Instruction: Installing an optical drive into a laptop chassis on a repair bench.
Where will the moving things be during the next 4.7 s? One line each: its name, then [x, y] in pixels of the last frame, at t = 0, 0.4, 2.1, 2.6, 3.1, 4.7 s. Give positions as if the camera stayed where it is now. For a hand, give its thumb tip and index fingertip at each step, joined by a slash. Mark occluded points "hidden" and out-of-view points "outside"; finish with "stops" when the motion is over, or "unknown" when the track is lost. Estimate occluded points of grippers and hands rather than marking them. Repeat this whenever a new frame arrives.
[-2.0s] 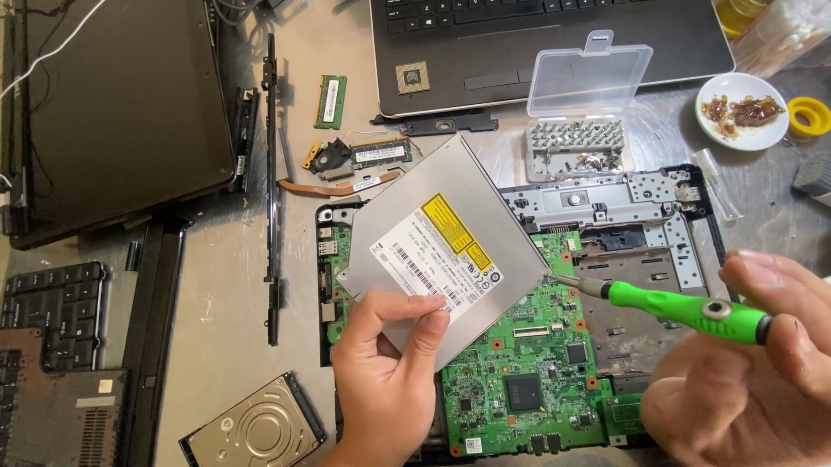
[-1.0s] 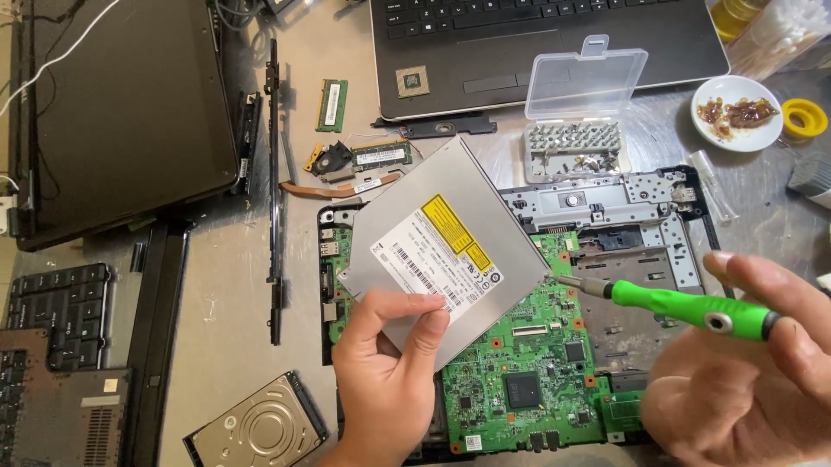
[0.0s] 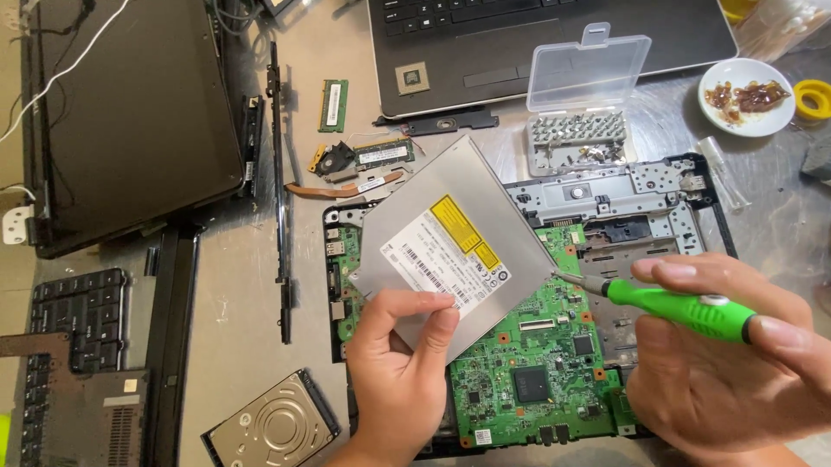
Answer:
silver optical drive with yellow label: [452, 249] [461, 252] [548, 282] [525, 295] [528, 295] [562, 287]
green-handled screwdriver: [656, 301] [687, 336] hidden hidden hidden [709, 291]
left hand: [448, 313]/[445, 305] [457, 316]/[450, 307] [407, 294]/[414, 281] [403, 293]/[417, 279] [390, 282]/[417, 270] [424, 283]/[417, 262]
right hand: [659, 302]/[771, 336] [699, 345]/[666, 302] [657, 272]/[647, 261] unknown

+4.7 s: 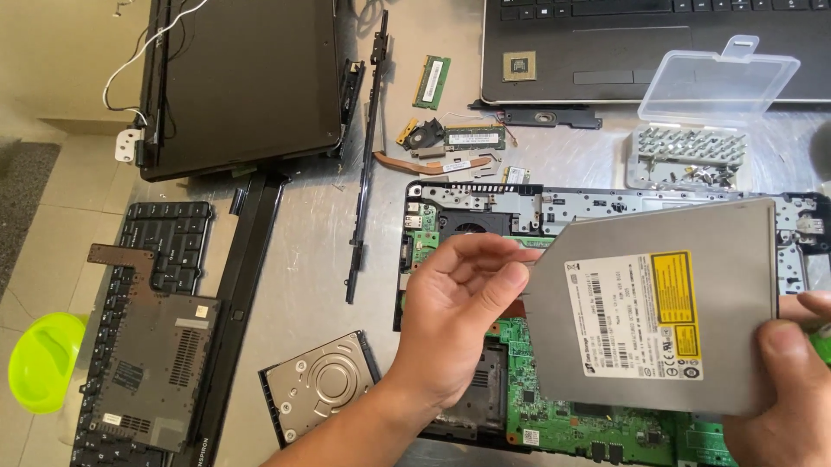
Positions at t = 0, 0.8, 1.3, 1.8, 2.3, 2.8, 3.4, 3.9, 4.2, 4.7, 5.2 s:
silver optical drive with yellow label: [656, 309] [655, 306] [653, 291] [644, 301] [650, 305] [648, 306] [648, 314] [660, 333] [664, 350] [663, 346] [659, 344]
green-handled screwdriver: [821, 348] [822, 298] [799, 294] [780, 290] [745, 282] [707, 274] [690, 280] [680, 301] [680, 335] [687, 313] [692, 332]
left hand: [520, 274]/[513, 252] [531, 289]/[534, 261] [539, 296]/[532, 253] [545, 305]/[537, 265] [550, 309]/[542, 270] [556, 316]/[549, 279] [555, 315]/[549, 279] [568, 327]/[566, 292] [575, 337]/[571, 300] [574, 333]/[572, 296] [574, 336]/[572, 292]
right hand: [756, 358]/[757, 356] [771, 294]/[785, 270] [791, 294]/[776, 265] unknown

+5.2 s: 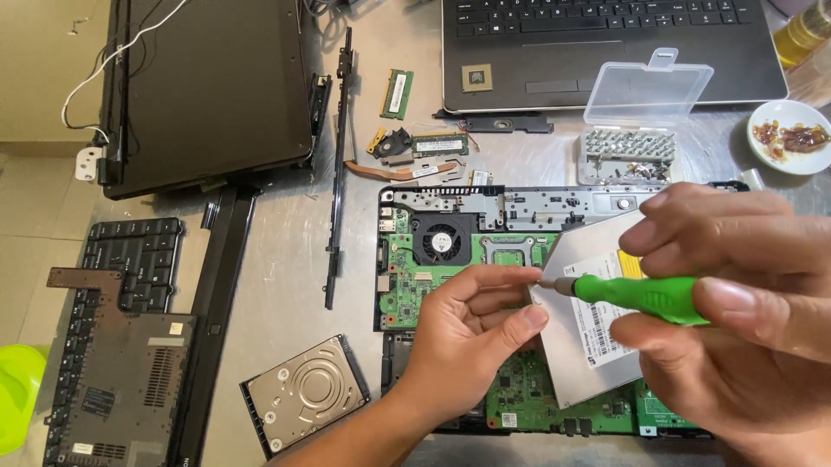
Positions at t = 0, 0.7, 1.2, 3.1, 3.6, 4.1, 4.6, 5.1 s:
silver optical drive with yellow label: [613, 317] [607, 311] [618, 303] [558, 222] [572, 249] outside outside outside
green-handled screwdriver: [630, 293] [609, 285] [621, 277] hidden [789, 282] [803, 306] stops
left hand: [540, 316]/[536, 278] [538, 313]/[532, 274] [538, 314]/[533, 276] [460, 255]/[440, 232] [473, 287]/[458, 256] outside outside outside
right hand: [645, 328]/[713, 288] [678, 326]/[691, 290] [688, 336]/[718, 283] unknown

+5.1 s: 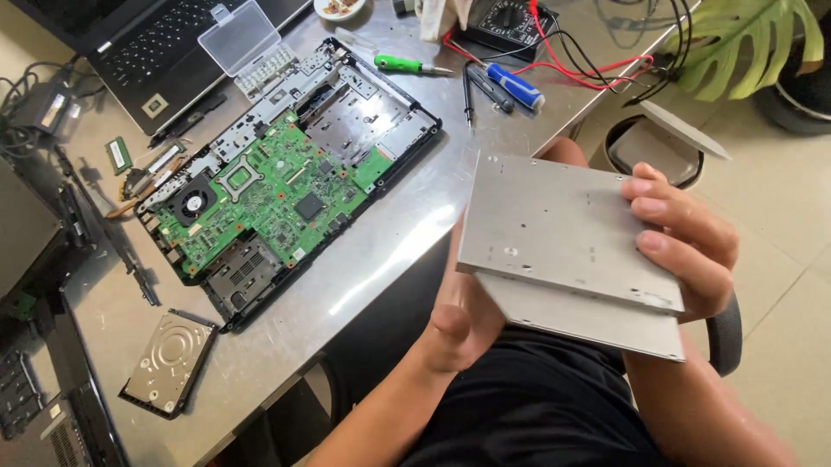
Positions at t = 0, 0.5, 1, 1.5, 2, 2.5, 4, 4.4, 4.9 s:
silver optical drive with yellow label: [574, 253] [527, 264] [602, 345] [555, 297] [552, 318] [538, 302] [441, 285] [444, 261] [412, 327]
left hand: [477, 309]/[476, 195] [533, 313]/[527, 261] [563, 352]/[576, 337] [544, 337]/[557, 320] [612, 404]/[571, 256] [579, 397]/[510, 254] [499, 313]/[398, 263] [366, 347]/[320, 295] [370, 344]/[349, 349]
right hand: [597, 253]/[647, 243] [637, 313]/[627, 198] [636, 346]/[606, 307] [657, 352]/[546, 220] [648, 348]/[584, 236] [577, 377]/[537, 240] [513, 296]/[481, 277] [492, 246]/[465, 216] [492, 320]/[503, 353]

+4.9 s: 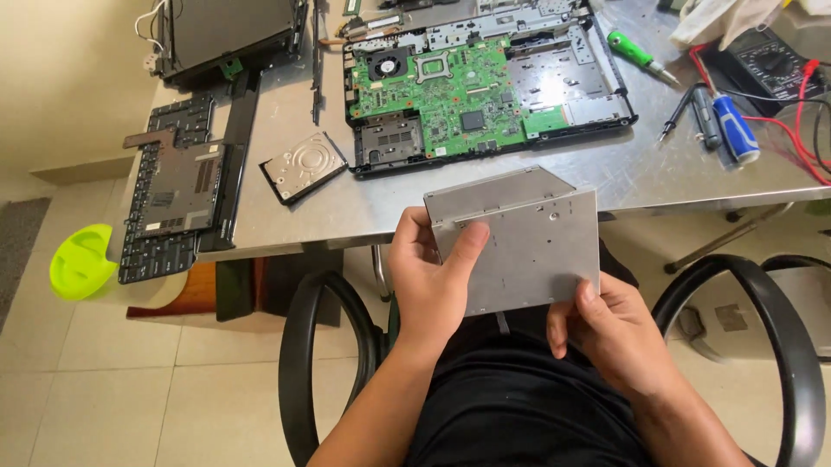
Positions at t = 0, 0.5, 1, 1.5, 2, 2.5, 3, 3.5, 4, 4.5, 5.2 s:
silver optical drive with yellow label: [514, 244] [575, 252] [538, 247] [464, 213] [484, 193] [607, 184] [572, 166] [625, 273] [659, 287] [599, 184] [564, 40]
left hand: [480, 227]/[455, 225] [552, 270]/[555, 210] [522, 265]/[523, 219] [410, 242]/[458, 173] [401, 251]/[486, 156] [625, 310]/[649, 183] [598, 240]/[500, 86] [611, 337]/[599, 182] [651, 341]/[663, 207] [602, 223]/[534, 103] [564, 53]/[544, 81]
right hand: [585, 283]/[565, 323] [705, 296]/[612, 288] [603, 250]/[571, 270] [530, 273]/[529, 232] [531, 255]/[532, 213] [606, 279]/[592, 236] [617, 260]/[577, 249] [636, 420]/[663, 155] [654, 415]/[725, 235] [617, 278]/[597, 157] [631, 58]/[611, 14]

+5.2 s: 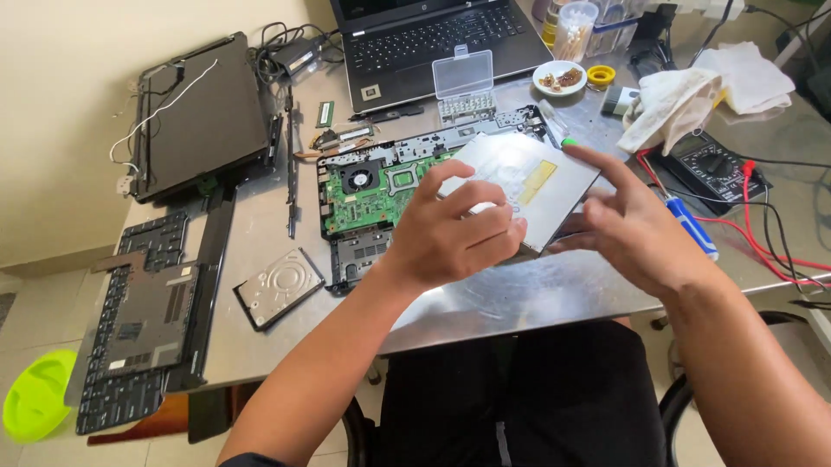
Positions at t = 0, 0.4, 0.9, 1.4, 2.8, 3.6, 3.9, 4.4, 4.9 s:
silver optical drive with yellow label: [522, 192] [574, 90] [615, 79] [613, 98] [626, 125] [613, 144] [609, 144] [607, 142] [592, 147]
laptop chassis with green motherboard: [441, 201] [441, 201] [441, 201] [441, 201] [463, 175] [461, 190] [460, 191] [460, 191] [452, 192]
left hand: [524, 213]/[508, 238] [494, 192]/[462, 130] [528, 244]/[524, 206] [528, 226]/[530, 217] [527, 226]/[523, 213] [528, 241]/[528, 222] stops
right hand: [585, 210]/[562, 155] [622, 67]/[625, 56] [666, 55]/[651, 56] [662, 69]/[662, 60] [657, 88]/[646, 61] [638, 117]/[633, 87] [635, 117]/[630, 88] [633, 113]/[629, 84] [619, 117]/[616, 91]

